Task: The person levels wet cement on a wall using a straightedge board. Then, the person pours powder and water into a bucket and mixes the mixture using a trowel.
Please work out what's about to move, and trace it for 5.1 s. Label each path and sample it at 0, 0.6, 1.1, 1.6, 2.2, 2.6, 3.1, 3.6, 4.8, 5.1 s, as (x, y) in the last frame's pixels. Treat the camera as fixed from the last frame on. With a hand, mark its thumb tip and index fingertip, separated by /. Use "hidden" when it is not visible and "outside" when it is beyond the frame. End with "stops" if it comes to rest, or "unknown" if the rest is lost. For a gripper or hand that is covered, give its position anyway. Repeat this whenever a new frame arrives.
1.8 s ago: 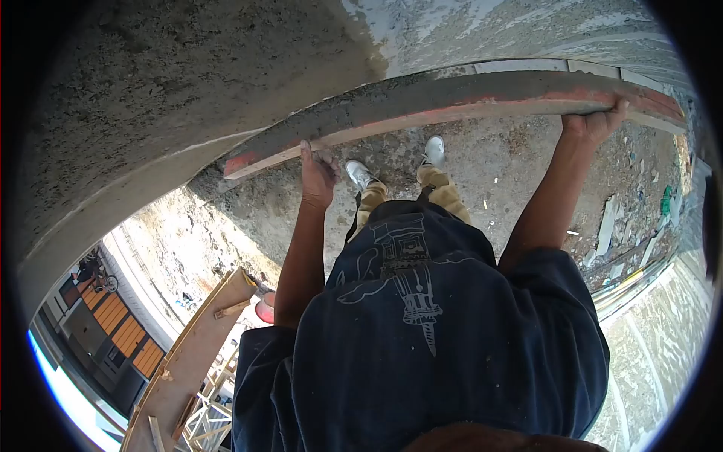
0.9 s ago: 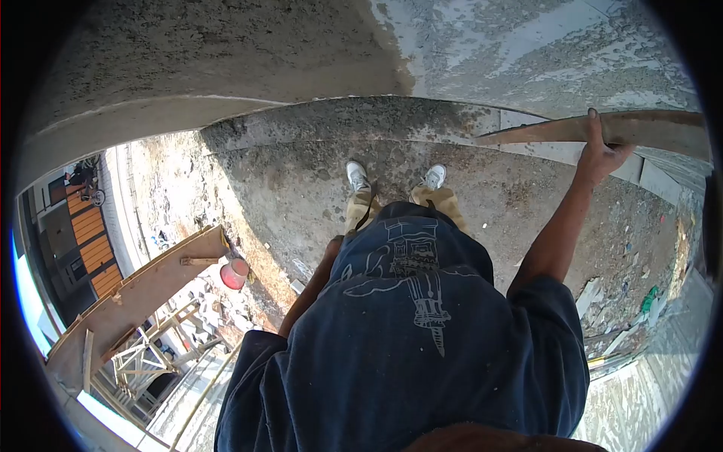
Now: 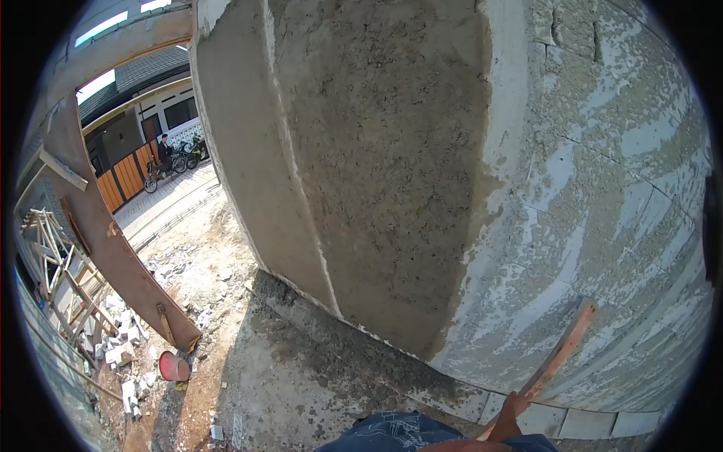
long reddish straightedge board: (542, 373) (456, 451) stops
left hand: (342, 414)/(333, 422) (312, 439)/(311, 446) outside outside outside outside outside outside (300, 451)/(303, 443) outside
right hand: (512, 393)/(527, 396) (420, 451)/outside (395, 451)/(402, 446) outside (448, 445)/(452, 450) (425, 437)/(432, 440) (328, 413)/(336, 414) (243, 366)/(248, 365) outside outside

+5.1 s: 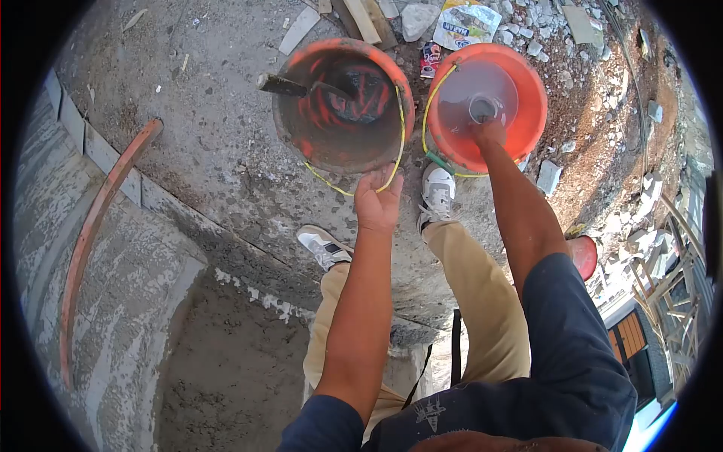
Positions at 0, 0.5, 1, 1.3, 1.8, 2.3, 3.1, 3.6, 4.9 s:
cement-stained orange bucket with yellow handle: (342, 106) (311, 87) (323, 101) (325, 130) (285, 258) (241, 372) (279, 421) (297, 348) (376, 285)
white and orange crack filler can: (482, 110) (480, 116) (394, 189) (402, 217) (480, 93) (500, 97) stops
black-handled steel trowel: (313, 90) (318, 56) (344, 70) (357, 96) (323, 196) (254, 334) (180, 302) (207, 297) (312, 293)
left hand: (371, 174)/(372, 163) (276, 144)/(280, 135) (331, 156)/(329, 156) (330, 192)/(329, 190) (320, 298)/(318, 291) (280, 391)/(284, 392) (291, 435)/(294, 426) (279, 370)/(283, 363) (338, 288)/(351, 279)
right hand: (472, 122)/(477, 121) (488, 145)/(495, 132) (351, 182)/(380, 165) (352, 196)/(386, 219) (403, 211)/(399, 136) (240, 396)/(225, 376) (160, 336)/(155, 320) (190, 304)/(191, 302) (296, 284)/(301, 291)

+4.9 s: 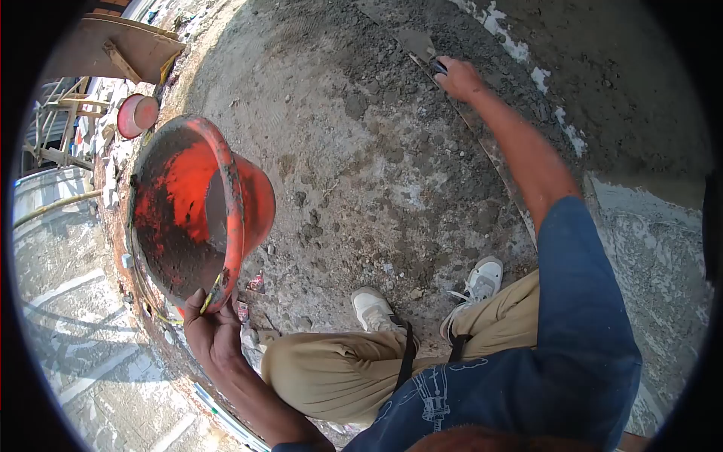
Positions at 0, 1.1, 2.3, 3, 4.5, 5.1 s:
cement-stained orange bucket with yellow handle: (201, 212) (222, 165) (280, 108) (257, 115) (266, 117) (251, 126)
black-handled steel trowel: (419, 50) (433, 52) (485, 146) (470, 160) (502, 220) (491, 189)
left hand: (197, 292)/(202, 273) (202, 251)/(205, 234) (246, 174)/(249, 168) (233, 175)/(240, 170) (237, 175)/(246, 170) (229, 179)/(234, 176)
right hand: (440, 77)/(439, 58) (438, 77)/(438, 58) (484, 193)/(497, 173) (442, 203)/(458, 182) (462, 258)/(482, 245) (451, 224)/(473, 212)

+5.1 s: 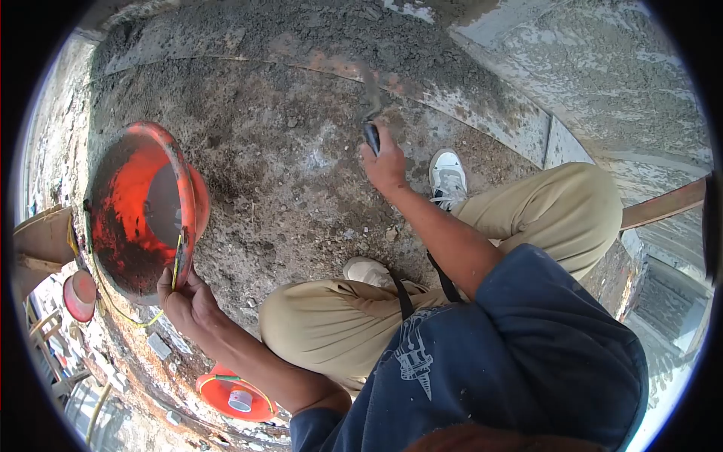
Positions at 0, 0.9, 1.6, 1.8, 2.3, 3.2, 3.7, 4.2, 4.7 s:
cement-stained orange bucket with yellow handle: (147, 212) (302, 132) (320, 132) (343, 111) (350, 95) (340, 110) stops
black-handled steel trowel: (371, 97) (459, 86) (416, 48) (424, 49) (379, 60) (482, 67) (479, 66) (426, 95) (391, 34)
left hand: (162, 269)/(165, 263) (295, 195)/(294, 189) (228, 178)/(250, 171) (249, 136)/(271, 135) (259, 95)/(274, 105) (255, 134)/(263, 137) (257, 138)/(267, 137) (253, 146)/(268, 141) (258, 140)/(268, 136)
right hand: (362, 151)/(372, 127) (477, 115)/(479, 112) (427, 61)/(435, 62) (435, 64)/(441, 64) (427, 79)/(421, 61) (483, 106)/(491, 90) (473, 109)/(483, 94) (454, 105)/(454, 99) (405, 46)/(412, 46)

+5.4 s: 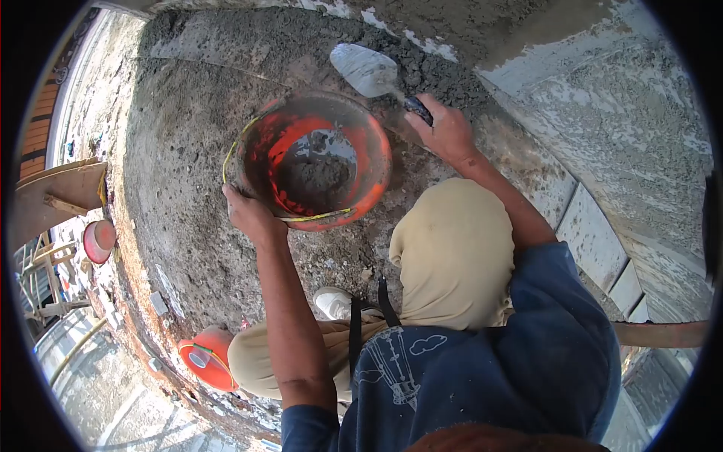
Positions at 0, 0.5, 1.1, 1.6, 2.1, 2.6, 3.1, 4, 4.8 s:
black-handled steel trowel: (373, 75) (464, 113) (445, 74) (474, 120) (454, 87) (425, 66) (329, 134) (400, 115) (382, 60)
right hand: (412, 123)/(421, 113) (482, 128)/(490, 123) (463, 102)/(476, 93) (497, 160)/(502, 153) (466, 99)/(476, 92) (435, 79)/(450, 72) (393, 124)/(390, 101) (427, 124)/(432, 127) (393, 73)/(408, 69)

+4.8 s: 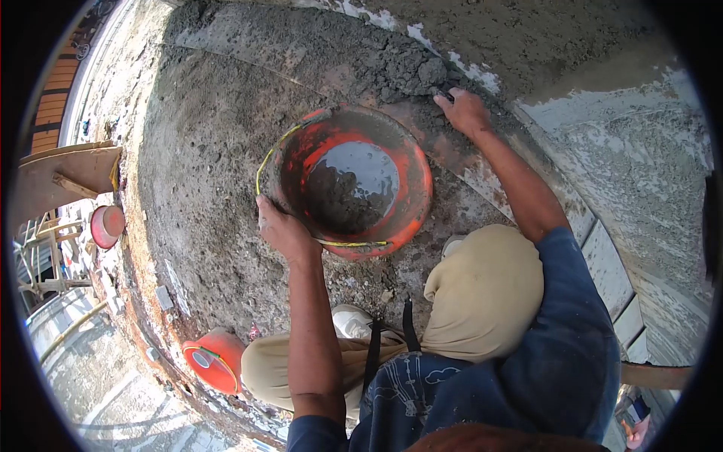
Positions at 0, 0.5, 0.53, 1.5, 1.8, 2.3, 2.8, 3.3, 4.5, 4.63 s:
black-handled steel trowel: (427, 81) (382, 131) (375, 149) (365, 104) (421, 113) (469, 123) (464, 87) (444, 120) (396, 105) (362, 135)
right hand: (438, 98)/(452, 94) (438, 158)/(443, 135) (432, 168)/(435, 142) (394, 114)/(401, 109) (447, 129)/(447, 138) (491, 135)/(498, 126) (481, 110)/(495, 100) (478, 151)/(484, 138) (445, 123)/(448, 100) (417, 136)/(413, 114)

